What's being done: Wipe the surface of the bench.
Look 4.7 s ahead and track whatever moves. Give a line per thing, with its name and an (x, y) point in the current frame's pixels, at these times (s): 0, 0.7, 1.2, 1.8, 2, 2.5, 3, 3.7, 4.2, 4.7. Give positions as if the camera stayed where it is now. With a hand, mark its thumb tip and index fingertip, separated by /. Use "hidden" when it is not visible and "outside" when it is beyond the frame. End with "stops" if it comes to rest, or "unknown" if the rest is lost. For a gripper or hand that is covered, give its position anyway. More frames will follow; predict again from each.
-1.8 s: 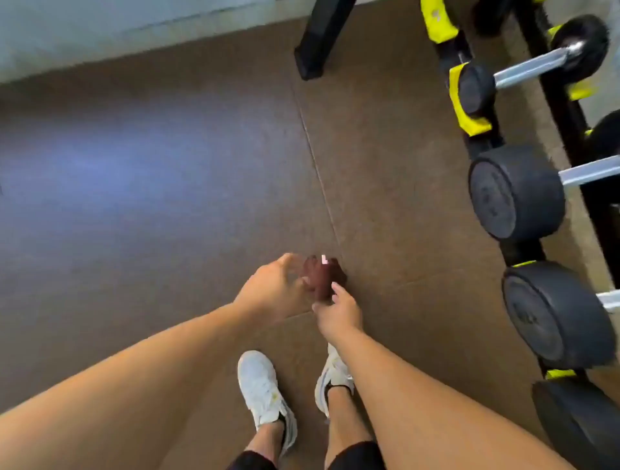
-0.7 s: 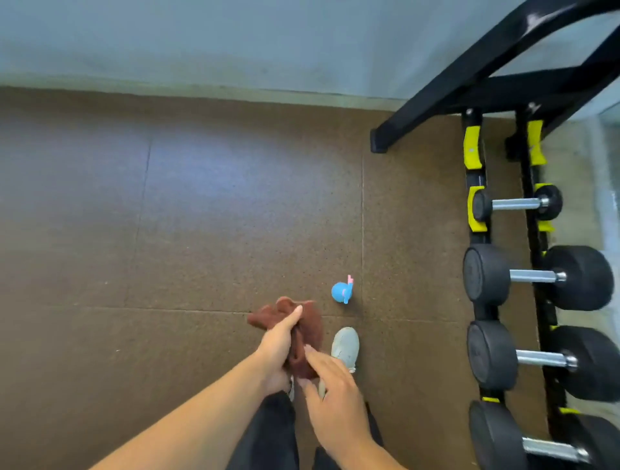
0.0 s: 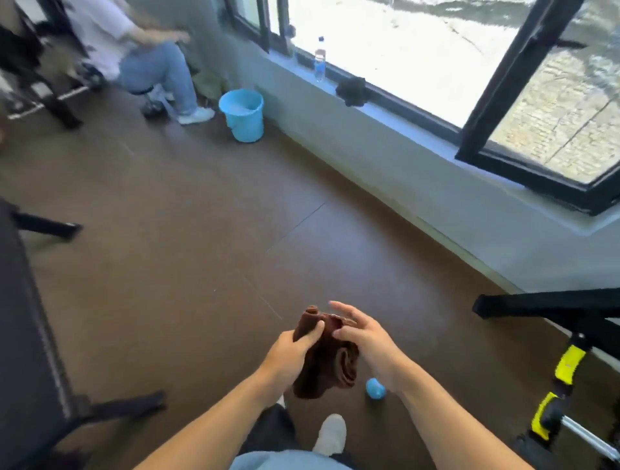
brown towel: (325, 356) outside outside outside outside outside outside outside outside outside
left hand: (324, 323)/(331, 335) outside/(5, 449) outside outside outside outside outside outside (11, 460)/outside (20, 445)/outside
right hand: (332, 339)/(326, 309) (22, 430)/(9, 421) outside outside outside outside outside (34, 427)/(10, 432) (24, 446)/outside outside

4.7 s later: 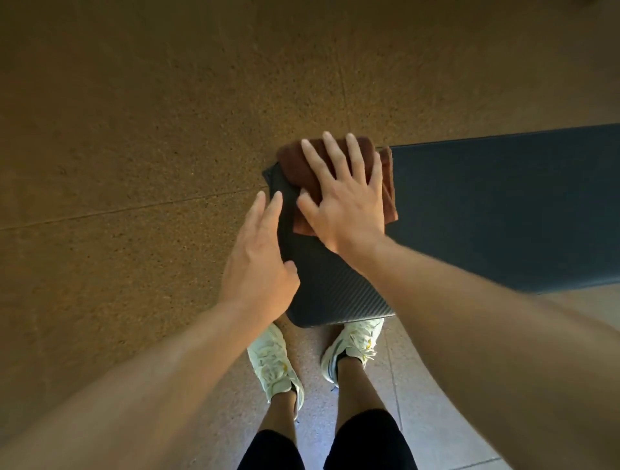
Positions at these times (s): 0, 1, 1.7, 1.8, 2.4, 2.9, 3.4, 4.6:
brown towel: (339, 184) (412, 238) (387, 193) (349, 168) (364, 175) (474, 242) (521, 274) (578, 269)
left hand: (294, 259)/(277, 186) (318, 284)/(308, 198) (332, 290)/(307, 198) (332, 293)/(280, 214) (335, 300)/(287, 249) (425, 291)/(412, 225) (467, 284)/(443, 196) (488, 281)/(441, 198)
right hand: (302, 190)/(311, 142) (375, 255)/(380, 205) (349, 209)/(349, 161) (309, 167)/(316, 127) (325, 181)/(336, 137) (441, 245)/(456, 200) (493, 295)/(497, 249) (557, 294)/(551, 247)

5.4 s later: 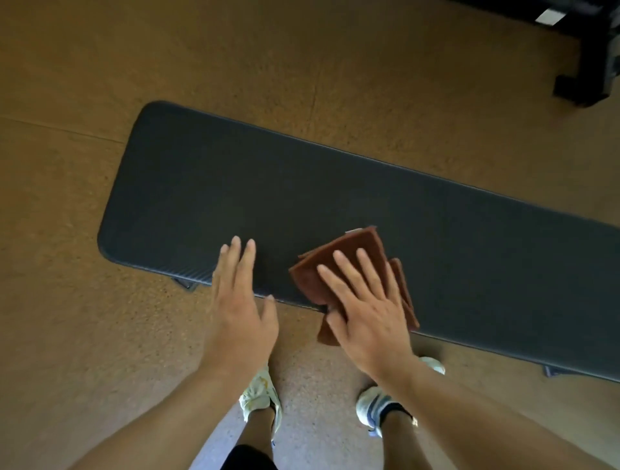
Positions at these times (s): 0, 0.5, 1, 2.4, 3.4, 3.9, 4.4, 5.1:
brown towel: (355, 285) (505, 271) (530, 228) (421, 245) outside outside outside (614, 371)
left hand: (268, 295)/(249, 237) (438, 330)/(440, 220) (453, 339)/(447, 223) (415, 344)/(381, 264) (587, 365)/(574, 268) (585, 366)/(569, 272) (587, 368)/(577, 277) (582, 361)/(555, 310)
right hand: (332, 308)/(325, 266) (475, 276)/(490, 237) (505, 222)/(515, 186) (399, 269)/(386, 228) (606, 273)/(615, 237) outside/(613, 311) (619, 407)/(615, 359) (598, 395)/(590, 348)

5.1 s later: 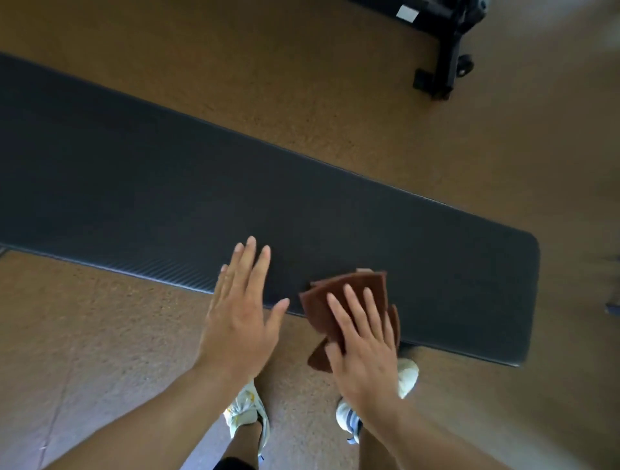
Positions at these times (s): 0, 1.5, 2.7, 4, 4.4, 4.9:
brown towel: (350, 318) (516, 312) (394, 304) (518, 321) (476, 303) (436, 318)
left hand: (285, 298)/(262, 246) (499, 325)/(496, 281) (334, 300)/(336, 282) (455, 298)/(444, 268) (439, 339)/(452, 304) (395, 330)/(404, 287)
right hand: (332, 342)/(333, 296) (503, 315)/(518, 283) (386, 296)/(385, 274) (602, 362)/(608, 357) (500, 289)/(531, 294) (414, 310)/(446, 308)

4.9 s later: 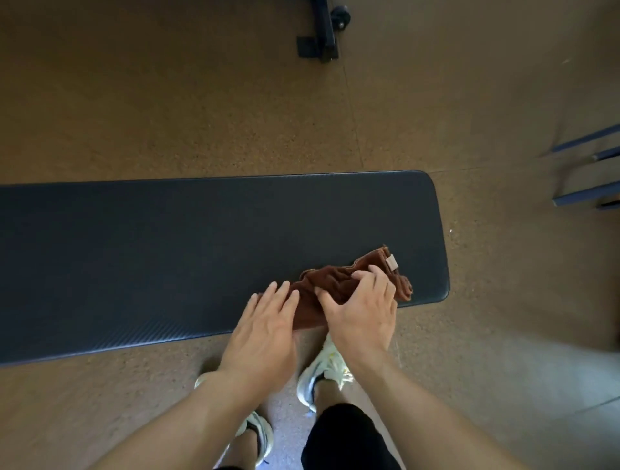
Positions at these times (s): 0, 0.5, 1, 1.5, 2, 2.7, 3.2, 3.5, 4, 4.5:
brown towel: (339, 289) (370, 225) (387, 232) (246, 230) (221, 226) (401, 259) (212, 273) (53, 260) (133, 225) (301, 265)
left hand: (296, 317)/(296, 272) (363, 244)/(333, 204) (367, 246)/(359, 196) (237, 258)/(217, 209) (217, 252)/(191, 202) (387, 283)/(392, 235) (187, 298)/(190, 247) (26, 298)/(30, 246) (136, 250)/(110, 195) (281, 292)/(285, 240)
right hand: (321, 287)/(355, 273) (368, 212)/(391, 185) (400, 235)/(421, 224) (238, 216)/(273, 189) (214, 215)/(233, 188) (402, 252)/(424, 239) (211, 265)/(237, 241) (45, 257)/(63, 221) (132, 211)/(145, 180) (302, 258)/(322, 237)

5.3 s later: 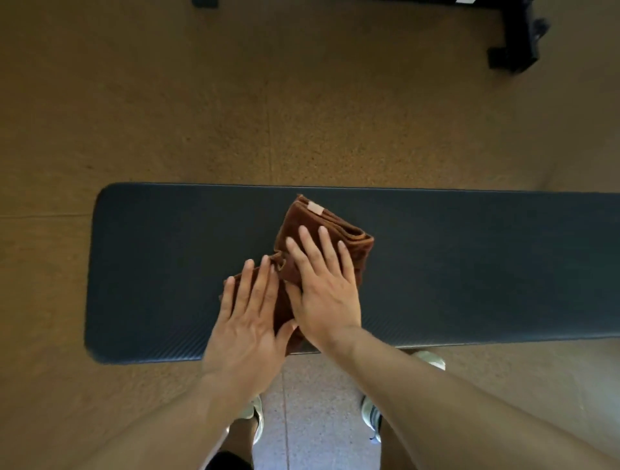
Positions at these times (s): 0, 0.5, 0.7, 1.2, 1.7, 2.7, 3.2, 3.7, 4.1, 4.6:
brown towel: (298, 271) (339, 234) (413, 225) (513, 253) (267, 246) (231, 313) (473, 310) (380, 318) (131, 311) hidden
left hand: (291, 319)/(268, 271) (348, 261)/(321, 210) (419, 247)/(401, 193) (500, 276)/(502, 229) (250, 275)/(236, 226) (236, 398)/(208, 329) (435, 359)/(452, 301) (337, 372)/(352, 321) (142, 417)/(119, 352) unknown
right hand: (288, 275)/(291, 238) (339, 224)/(337, 192) (417, 212)/(417, 181) (513, 252)/(526, 232) (264, 240)/(276, 210) (247, 335)/(229, 301) (483, 322)/(479, 290) (378, 336)/(385, 303) (101, 344)/(105, 308) unknown

